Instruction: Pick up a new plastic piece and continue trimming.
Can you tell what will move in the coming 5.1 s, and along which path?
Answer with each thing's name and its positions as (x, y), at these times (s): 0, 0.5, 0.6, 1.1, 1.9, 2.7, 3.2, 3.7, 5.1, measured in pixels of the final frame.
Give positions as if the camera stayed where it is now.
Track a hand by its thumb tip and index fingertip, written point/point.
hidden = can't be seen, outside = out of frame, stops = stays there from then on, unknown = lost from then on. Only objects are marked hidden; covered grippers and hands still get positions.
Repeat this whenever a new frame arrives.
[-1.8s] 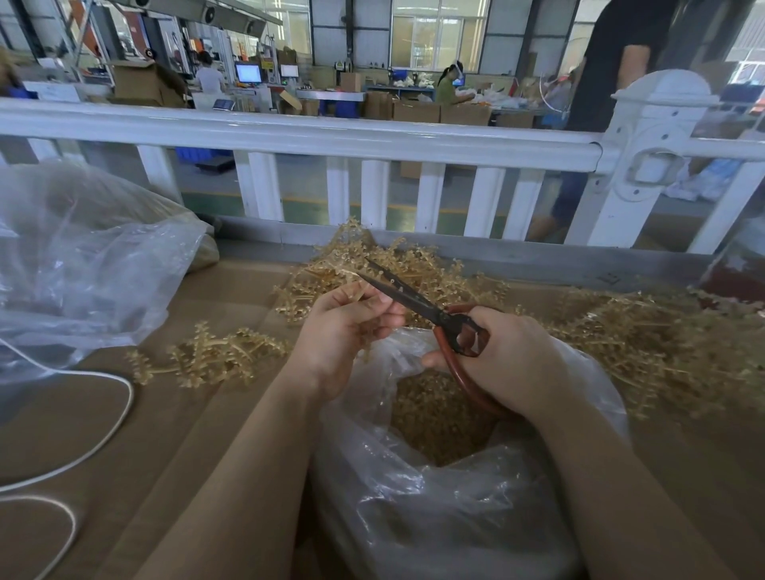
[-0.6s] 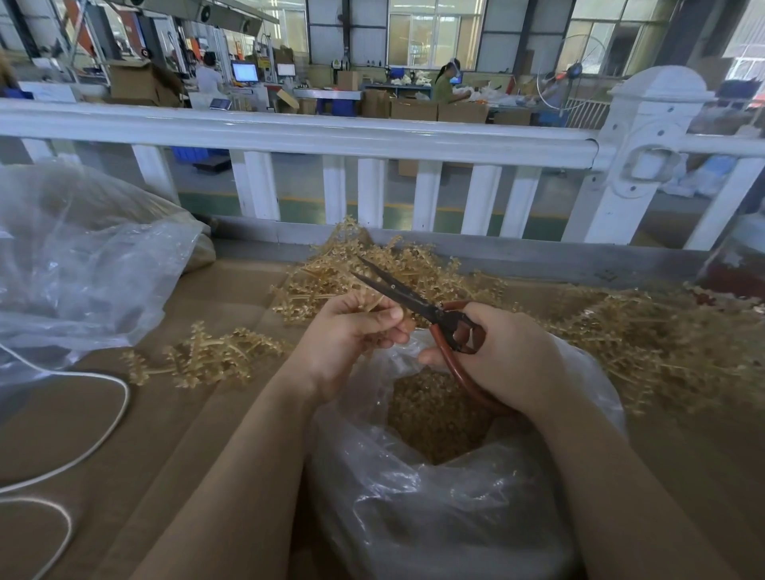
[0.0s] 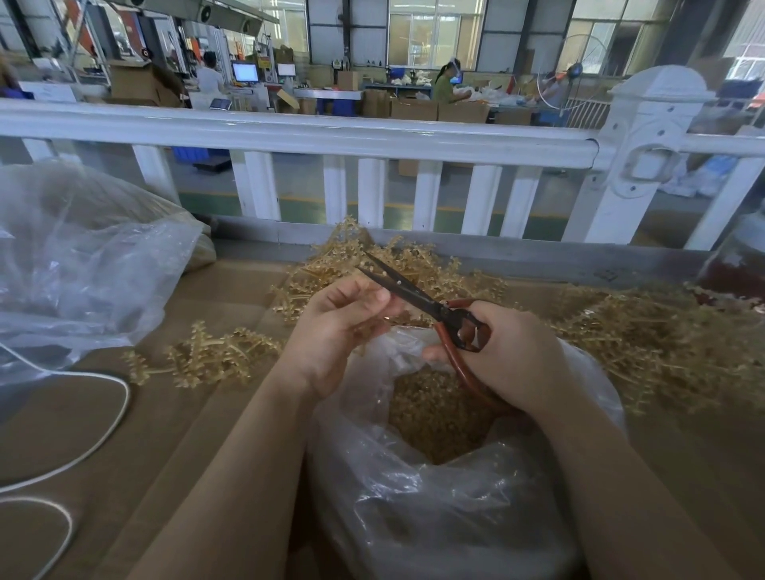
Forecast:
red-handled scissors: (447, 316) (446, 317) (446, 317) (443, 317) (446, 318) (445, 319) (445, 317) (445, 317) (472, 279)
golden plastic sprig: (388, 301) (390, 309) (390, 310) (392, 314) (383, 324) (389, 329) (393, 333) (395, 333) (430, 311)
left hand: (390, 300)/(392, 295) (391, 300)/(397, 302) (391, 300)/(398, 301) (407, 314)/(407, 310) (391, 299)/(397, 299) (396, 310)/(401, 311) (383, 297)/(398, 298) (384, 300)/(398, 309) (423, 337)/(421, 322)
right hand: (424, 351)/(458, 338) (421, 346)/(459, 341) (421, 347)/(456, 340) (419, 350)/(457, 342) (418, 355)/(460, 345) (421, 347)/(450, 333) (420, 347)/(451, 330) (420, 351)/(452, 334) (439, 308)/(445, 321)

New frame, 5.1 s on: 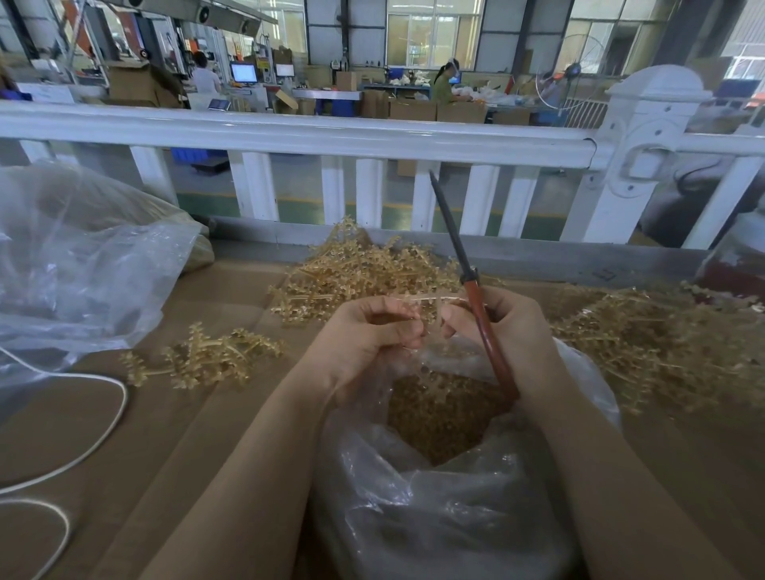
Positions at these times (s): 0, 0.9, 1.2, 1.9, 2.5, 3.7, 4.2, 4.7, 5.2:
red-handled scissors: (470, 279) (484, 272) (493, 264) (479, 268) (436, 313) (435, 319) (442, 318) (446, 316) (442, 323)
golden plastic sprig: (428, 311) (424, 318) (438, 319) (434, 315) (348, 266) (355, 270) (361, 269) (354, 261) (383, 278)
left hand: (421, 336)/(419, 322) (433, 328)/(419, 301) (449, 355)/(446, 335) (445, 345)/(437, 326) (381, 295)/(374, 287) (389, 303)/(388, 291) (378, 303)/(380, 301) (372, 292)/(374, 293) (392, 313)/(398, 307)
right hand: (437, 308)/(443, 320) (449, 300)/(450, 311) (457, 296)/(457, 302) (440, 294)/(446, 294) (412, 345)/(424, 317) (409, 352)/(444, 338) (421, 350)/(458, 340) (420, 349)/(449, 336) (421, 353)/(450, 338)

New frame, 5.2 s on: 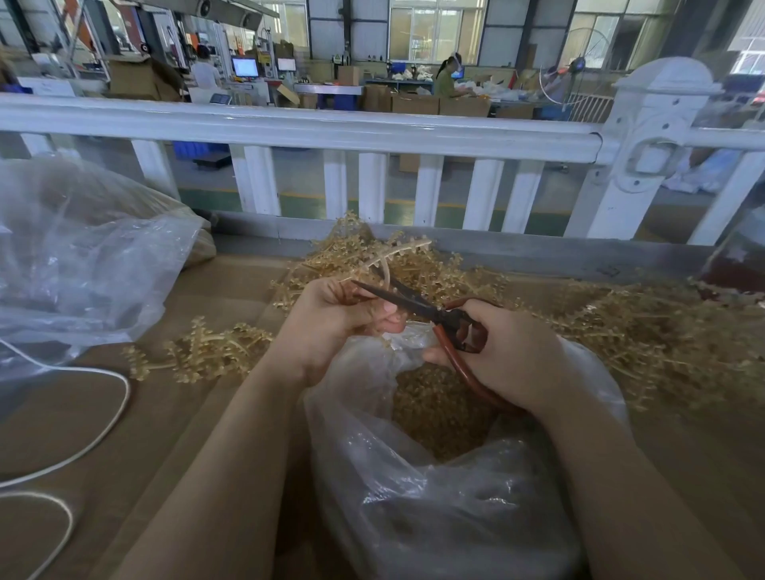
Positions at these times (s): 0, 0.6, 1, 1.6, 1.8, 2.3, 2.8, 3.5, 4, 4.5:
red-handled scissors: (445, 318) (441, 318) (441, 318) (442, 318) (444, 314) (471, 266) (451, 274) (456, 270) (465, 260) (440, 291)
golden plastic sprig: (386, 273) (388, 279) (388, 278) (377, 272) (354, 258) (427, 294) (428, 309) (424, 313) (429, 309) (387, 294)
left hand: (394, 308)/(401, 302) (396, 308)/(404, 304) (390, 307)/(394, 315) (378, 297)/(377, 298) (361, 280)/(364, 282) (422, 320)/(430, 329) (416, 323)/(423, 336) (423, 333)/(415, 345) (423, 306)/(431, 305) (386, 279)/(395, 283)
right hand: (424, 349)/(453, 334) (423, 348)/(452, 331) (434, 345)/(459, 342) (423, 348)/(449, 340) (426, 343)/(452, 341) (427, 306)/(446, 297) (428, 315)/(438, 299) (432, 302)/(449, 296) (435, 299)/(447, 300) (411, 322)/(442, 312)

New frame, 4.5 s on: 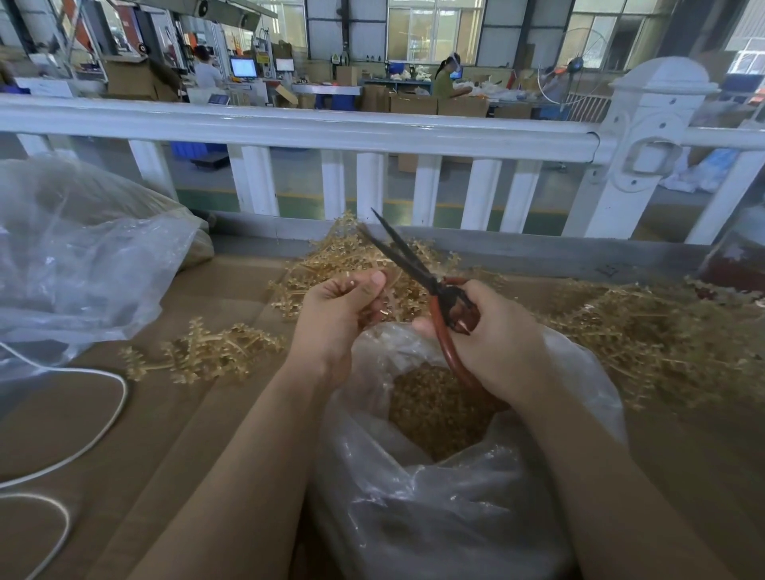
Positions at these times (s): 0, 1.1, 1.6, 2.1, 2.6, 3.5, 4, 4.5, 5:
red-handled scissors: (438, 289) (436, 302) (434, 304) (438, 300) (436, 303) (436, 302) (443, 292) (443, 282) (488, 255)
golden plastic sprig: (385, 293) (387, 311) (385, 313) (393, 307) (393, 320) (392, 323) (399, 324) (411, 324) (429, 298)
left hand: (384, 278)/(393, 282) (384, 291)/(389, 286) (384, 288)/(387, 286) (394, 283)/(401, 296) (383, 292)/(390, 285) (387, 295)/(393, 286) (383, 288)/(383, 282) (403, 292)/(400, 284) (445, 336)/(446, 332)
right hand: (408, 321)/(439, 311) (407, 332)/(447, 312) (406, 337)/(447, 317) (408, 328)/(442, 303) (407, 331)/(442, 304) (408, 331)/(443, 309) (414, 316)/(439, 325) (420, 315)/(426, 324) (452, 284)/(453, 296)

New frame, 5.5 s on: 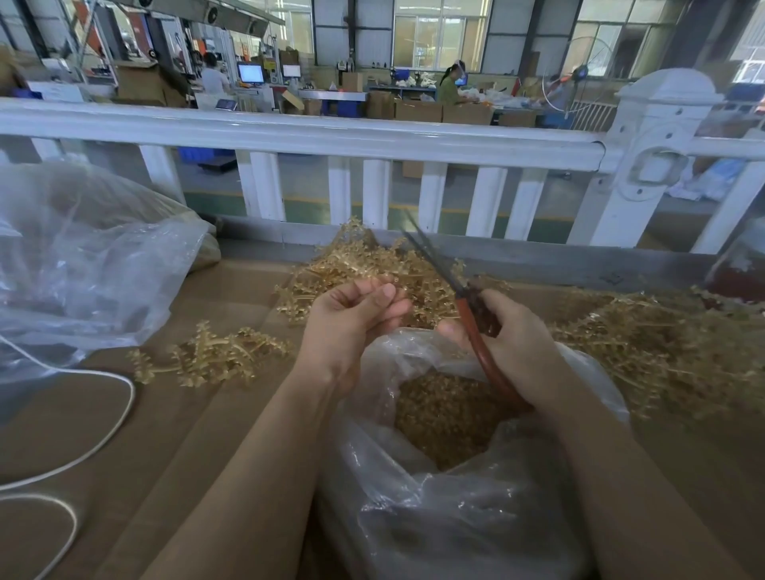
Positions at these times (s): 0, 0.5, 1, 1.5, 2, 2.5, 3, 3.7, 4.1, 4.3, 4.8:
red-handled scissors: (463, 294) (446, 317) (446, 316) (448, 315) (449, 315) (449, 315) (453, 286) (450, 293) (447, 309) stops
golden plastic sprig: (388, 281) (389, 286) (386, 282) (393, 287) (400, 295) (401, 295) (432, 316) (416, 304) (398, 289) (396, 288) (394, 279)
left hand: (395, 290)/(394, 286) (397, 298)/(394, 284) (393, 296)/(393, 288) (395, 299)/(398, 297) (400, 309)/(397, 309) (403, 308)/(401, 305) (434, 325)/(431, 318) (411, 293)/(415, 303) (399, 294)/(404, 307) (400, 292)/(404, 304) (396, 290)/(403, 299)
right hand: (435, 322)/(454, 318) (419, 344)/(447, 319) (422, 344)/(449, 325) (424, 336)/(452, 319) (422, 339)/(452, 319) (424, 342)/(448, 323) (424, 320)/(437, 323) (419, 323)/(446, 316) (416, 336)/(452, 313) (416, 336)/(453, 316) (420, 334)/(460, 326)

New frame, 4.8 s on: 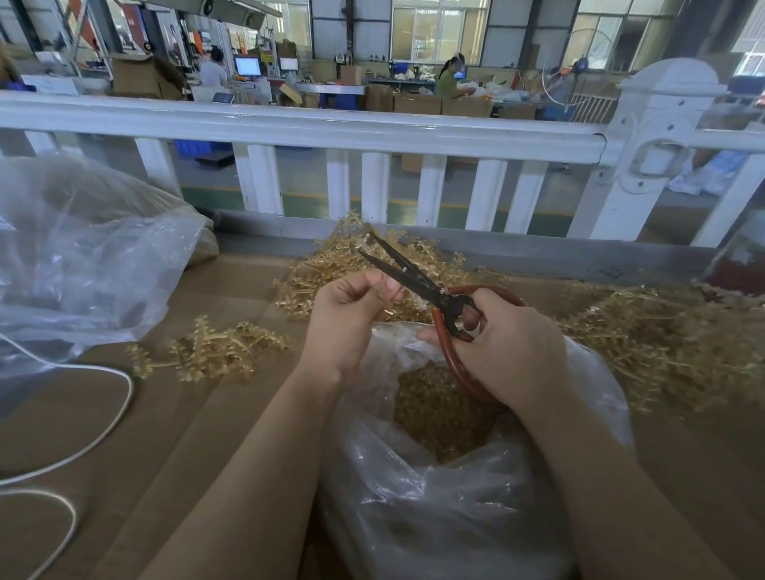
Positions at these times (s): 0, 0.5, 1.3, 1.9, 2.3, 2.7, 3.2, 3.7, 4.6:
golden plastic sprig: (392, 273) (397, 282) (408, 293) (396, 283) (395, 280) (405, 278) (402, 286) (405, 287) (416, 302)
left hand: (395, 284)/(401, 293) (395, 288)/(396, 303) (406, 302)/(408, 312) (390, 290)/(394, 294) (393, 288)/(399, 290) (405, 291)/(407, 293) (399, 291)/(400, 295) (402, 295)/(404, 296) (405, 299)/(409, 299)
right hand: (419, 328)/(458, 320) (421, 326)/(454, 310) (420, 330)/(460, 319) (420, 333)/(454, 322) (420, 333)/(451, 322) (418, 336)/(439, 314) (420, 339)/(451, 323) (420, 341)/(453, 326) (422, 339)/(446, 317)

